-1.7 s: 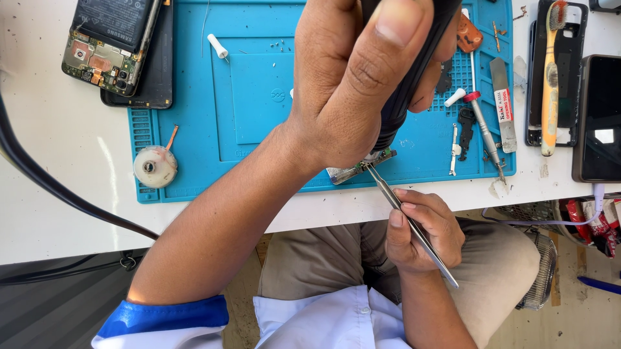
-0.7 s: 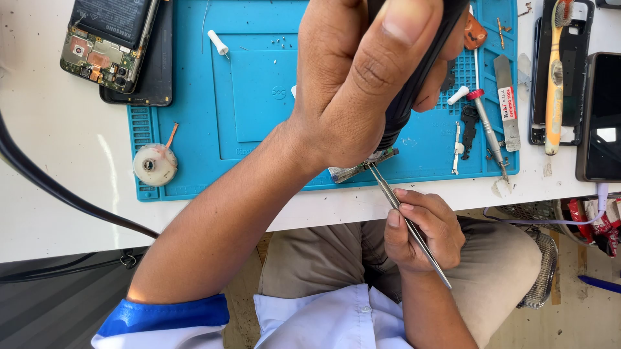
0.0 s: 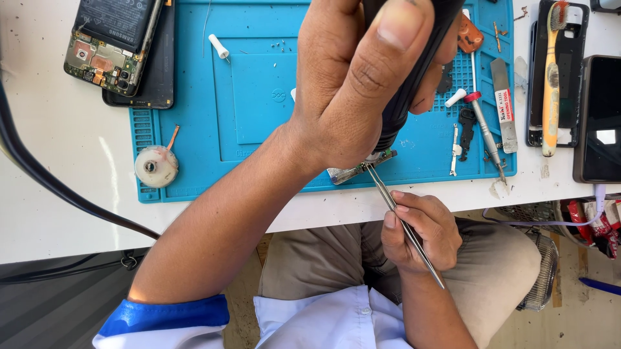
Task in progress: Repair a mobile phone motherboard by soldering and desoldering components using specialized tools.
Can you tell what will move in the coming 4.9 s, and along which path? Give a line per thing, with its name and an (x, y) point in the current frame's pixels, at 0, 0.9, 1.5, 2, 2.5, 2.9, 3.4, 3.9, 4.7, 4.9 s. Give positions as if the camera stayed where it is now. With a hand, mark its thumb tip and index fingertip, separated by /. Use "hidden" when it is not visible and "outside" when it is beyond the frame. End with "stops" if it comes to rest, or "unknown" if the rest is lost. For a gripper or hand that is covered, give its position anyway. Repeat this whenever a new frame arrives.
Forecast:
left hand: (411, 16)/(414, 50) (407, 15)/(412, 50) (403, 17)/(413, 38) (402, 16)/(409, 41) (403, 16)/(410, 46) (403, 16)/(412, 41) (407, 16)/(414, 42) (400, 10)/(408, 38) (394, 15)/(420, 45) (391, 16)/(418, 46)

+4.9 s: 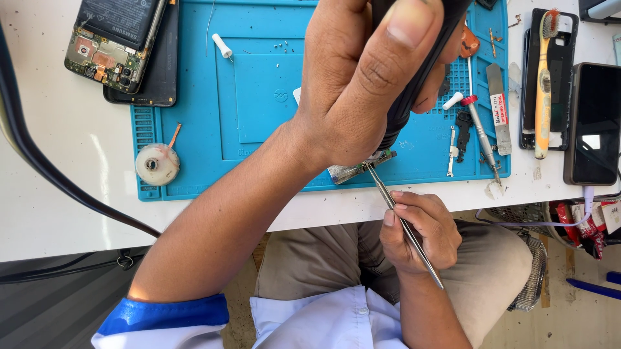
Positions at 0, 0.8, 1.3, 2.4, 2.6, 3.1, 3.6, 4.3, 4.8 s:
black hot air gun: (420, 63) (412, 47) (177, 264) (212, 308) (220, 309) (224, 299) (216, 301) stops
left hand: (414, 17)/(431, 47) outside/(413, 6) (176, 329)/(204, 285) (227, 320)/(222, 301) (234, 323)/(227, 309) (240, 308)/(229, 291) (232, 310)/(219, 291) stops

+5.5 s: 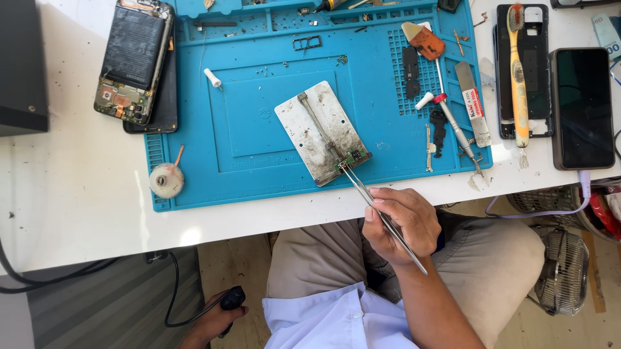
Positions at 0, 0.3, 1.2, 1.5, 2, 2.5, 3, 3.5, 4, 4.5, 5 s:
black hot air gun: (231, 302) (231, 307) (125, 328) (41, 338) outside outside hidden hidden hidden hidden hidden
metal tweezers: (384, 219) (385, 219) (399, 211) (400, 209) (400, 209) (396, 212) (399, 215) (419, 204) (420, 191) (420, 132) (412, 129)
left hand: (248, 308)/(240, 292) (247, 313)/(241, 300) (161, 320)/(153, 308) outside outside outside (25, 213)/(45, 180) (133, 204)/(147, 218) (332, 61)/(296, 96) (348, 107)/(312, 130) (351, 113)/(314, 137)
right hand: (372, 208)/(377, 203) (372, 208)/(378, 203) (385, 205)/(390, 199) (384, 204)/(390, 195) (384, 204)/(388, 197) (383, 206)/(387, 201) (390, 209)/(392, 203) (416, 214)/(417, 203) (434, 213)/(432, 195) (425, 150)/(426, 127) (422, 158)/(434, 141)

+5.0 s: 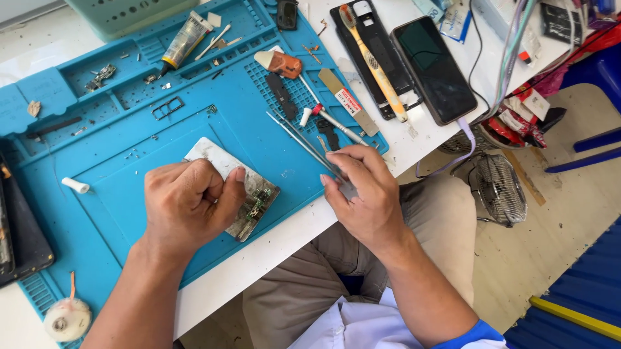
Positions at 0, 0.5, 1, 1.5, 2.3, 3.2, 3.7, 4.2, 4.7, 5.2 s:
left hand: (237, 164)/(209, 204) (227, 160)/(203, 202) (228, 159)/(205, 200) (231, 161)/(207, 200) (231, 163)/(208, 201) (203, 158)/(214, 157) (205, 157)/(227, 160) (192, 180)/(215, 189) (183, 176)/(209, 182) (151, 135)/(175, 146)
right hand: (326, 173)/(327, 154) (338, 189)/(343, 173) (339, 187)/(341, 172) (335, 184)/(331, 176) (333, 178)/(322, 168) (342, 184)/(344, 176) (385, 193)/(390, 190) (460, 188)/(463, 180) (517, 175)/(510, 169) unknown

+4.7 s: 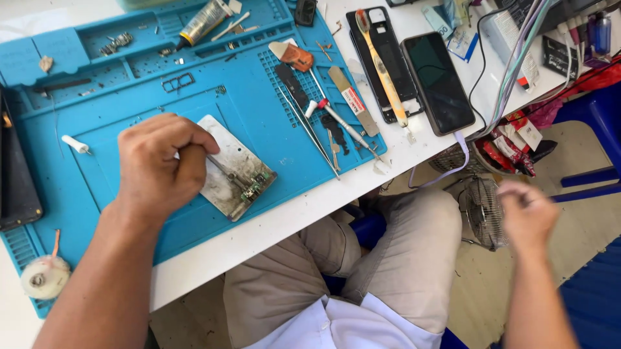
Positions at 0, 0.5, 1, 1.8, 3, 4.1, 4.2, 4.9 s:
green-handled soldering iron: hidden hidden hidden hidden hidden (318, 135) (319, 141) (317, 213)
left hand: (188, 145)/(213, 155) (162, 101)/(184, 115) (146, 82)/(160, 103) (126, 94)/(148, 110) (177, 121)/(197, 126) (163, 117)/(180, 125) (168, 119)/(185, 126) (198, 119)/(192, 113)

